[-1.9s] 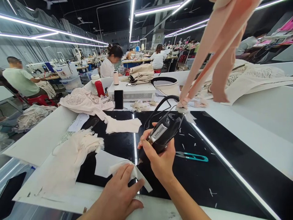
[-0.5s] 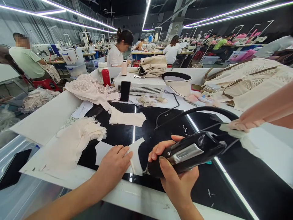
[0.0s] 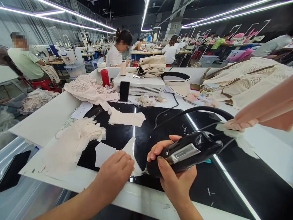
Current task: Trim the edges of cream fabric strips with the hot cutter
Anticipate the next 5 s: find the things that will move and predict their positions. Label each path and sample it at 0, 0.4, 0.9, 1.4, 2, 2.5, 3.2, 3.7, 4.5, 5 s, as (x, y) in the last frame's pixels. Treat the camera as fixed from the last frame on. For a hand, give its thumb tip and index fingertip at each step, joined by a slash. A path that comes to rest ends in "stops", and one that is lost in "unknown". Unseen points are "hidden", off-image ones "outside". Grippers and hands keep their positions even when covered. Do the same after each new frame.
black handheld hot cutter: (185, 153) (185, 154) (185, 153) (179, 142) (178, 139) (174, 142) (179, 149) (178, 149) (170, 144) (165, 139)
cream fabric piece: (122, 155) (120, 156) (120, 156) (120, 154) (120, 154) (120, 167) (130, 172) (131, 172) (130, 168) (130, 166)
left hand: (131, 165)/(132, 164) (137, 175)/(140, 173) (135, 174)/(140, 171) (133, 172)/(140, 171) (133, 175)/(140, 171) (141, 197)/(143, 177) (128, 166)/(131, 164) (128, 174)/(135, 166) (127, 180)/(137, 169) (129, 182)/(138, 169)
right hand: (156, 151)/(170, 139) (157, 152)/(171, 139) (159, 151)/(171, 138) (154, 142)/(167, 131) (154, 138)/(167, 128) (151, 141)/(163, 130) (151, 149)/(167, 137) (151, 149)/(164, 140) (147, 143)/(159, 136) (143, 138)/(155, 132)

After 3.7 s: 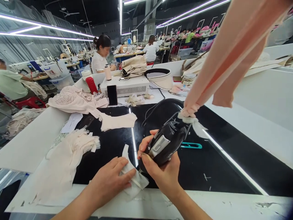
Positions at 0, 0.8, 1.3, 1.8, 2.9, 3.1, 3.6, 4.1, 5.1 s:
black handheld hot cutter: (164, 144) (157, 140) (152, 136) (153, 135) (150, 136) (149, 131) (146, 129) (140, 126) (175, 120)
left hand: (128, 180)/(133, 169) (128, 186)/(136, 172) (130, 188)/(137, 172) (124, 164)/(131, 161) (117, 168)/(129, 166) (118, 168)/(129, 166) (118, 168)/(130, 166) (120, 168)/(130, 165) (140, 171)/(140, 170)
right hand: (140, 149)/(150, 138) (136, 144)/(146, 135) (132, 140)/(142, 131) (133, 141)/(143, 132) (132, 140)/(142, 129) (132, 137)/(142, 126) (130, 135)/(139, 124) (128, 132)/(136, 122) (152, 129)/(160, 119)

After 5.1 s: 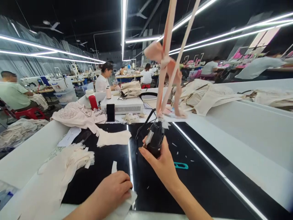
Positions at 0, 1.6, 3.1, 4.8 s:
black handheld hot cutter: (155, 139) (149, 141) stops
cream fabric piece: (124, 202) (117, 202) (113, 209) (123, 219)
teal thread snips: (180, 166) (188, 183) (132, 194) (154, 189)
left hand: (130, 190)/(130, 189) (122, 189)/(118, 189) (133, 199)/(132, 203) (136, 216)/outside
right hand: (140, 145)/(147, 137) (182, 179)/(185, 188) (137, 196)/(132, 200) (154, 192)/(149, 188)

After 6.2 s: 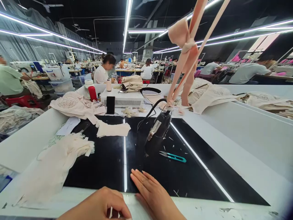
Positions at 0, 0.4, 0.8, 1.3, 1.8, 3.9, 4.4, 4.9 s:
cream fabric piece: (117, 215) (123, 198) (96, 175) (108, 120) (112, 129) stops
cream fabric piece: hidden hidden hidden hidden hidden (60, 169) (56, 164) (82, 179)
left hand: outside (123, 203)/(125, 204) (101, 160)/(103, 162) (98, 114)/(100, 117) (102, 133)/(104, 135) (60, 146)/(60, 147) (58, 145)/(53, 150) (94, 158)/(95, 158)

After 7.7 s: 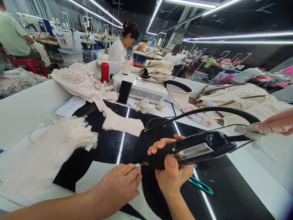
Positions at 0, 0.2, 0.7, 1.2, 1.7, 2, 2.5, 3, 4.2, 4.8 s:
black handheld hot cutter: (190, 152) (191, 152) (194, 151) (198, 152) (197, 154) (220, 158) (277, 218) (274, 215) hidden hidden
cream fabric piece: (114, 186) (114, 186) (112, 185) (111, 185) (111, 185) (110, 173) (102, 169) (102, 167) stops
left hand: (143, 191)/(141, 175) (142, 191)/(140, 174) (143, 191)/(141, 175) (142, 189)/(140, 175) (141, 187)/(140, 175) (130, 172)/(133, 162) (140, 196)/(143, 190) (140, 198)/(143, 186) (136, 195)/(142, 185) (137, 198)/(142, 187)
right hand: (166, 151)/(174, 137) (167, 151)/(174, 137) (164, 150)/(172, 137) (163, 150)/(169, 137) (161, 150)/(167, 138) (169, 156)/(178, 143) (197, 192)/(200, 168) (189, 187)/(192, 170) (189, 188)/(190, 170) (196, 194)/(198, 172)

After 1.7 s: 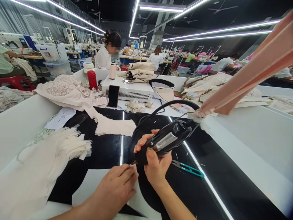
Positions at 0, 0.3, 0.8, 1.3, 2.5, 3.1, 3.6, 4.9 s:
black handheld hot cutter: (165, 141) (177, 138) (195, 167) (185, 163) (184, 162) (189, 169) (187, 169) (173, 158)
cream fabric piece: (111, 191) (108, 179) (101, 177) (101, 176) (100, 174) (100, 175) (101, 176) (104, 174)
left hand: (139, 186)/(138, 174) (128, 173)/(130, 163) (139, 195)/(142, 188) (140, 197)/(141, 184) (136, 196)/(140, 184) (137, 198)/(140, 186) (136, 196)/(140, 187) (135, 196)/(136, 189)
right hand: (147, 145)/(152, 133) (153, 149)/(160, 136) (178, 176)/(180, 154) (172, 173)/(174, 158) (171, 174)/(173, 158) (178, 178)/(179, 158) (174, 179)/(174, 164) (159, 166)/(163, 151)

